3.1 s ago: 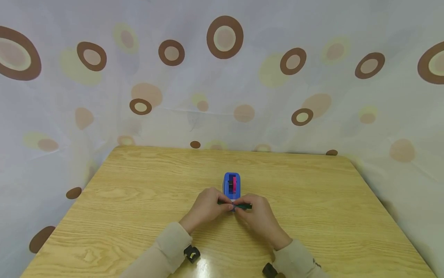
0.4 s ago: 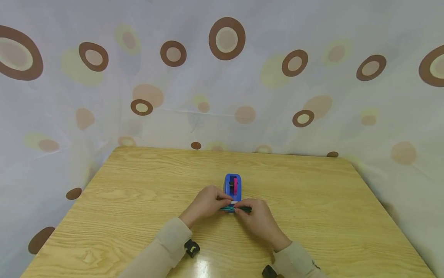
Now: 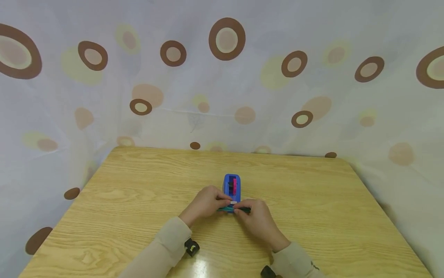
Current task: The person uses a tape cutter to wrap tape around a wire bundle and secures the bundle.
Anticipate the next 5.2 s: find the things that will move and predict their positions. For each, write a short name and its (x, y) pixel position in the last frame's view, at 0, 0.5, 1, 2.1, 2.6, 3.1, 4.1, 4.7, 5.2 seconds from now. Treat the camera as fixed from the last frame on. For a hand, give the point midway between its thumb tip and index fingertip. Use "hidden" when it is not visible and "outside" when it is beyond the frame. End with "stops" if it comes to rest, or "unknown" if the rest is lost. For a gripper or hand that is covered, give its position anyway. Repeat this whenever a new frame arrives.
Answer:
dark green wire bundle: (232, 209) (232, 210) (231, 212) (236, 199) (238, 194) (238, 193) (240, 196) (240, 192) (241, 191)
left hand: (236, 200) (236, 200) (236, 200) (239, 195) (241, 192) (242, 191) (242, 196) (243, 192) (243, 191)
right hand: (238, 207) (238, 208) (237, 210) (240, 197) (241, 193) (243, 192) stops

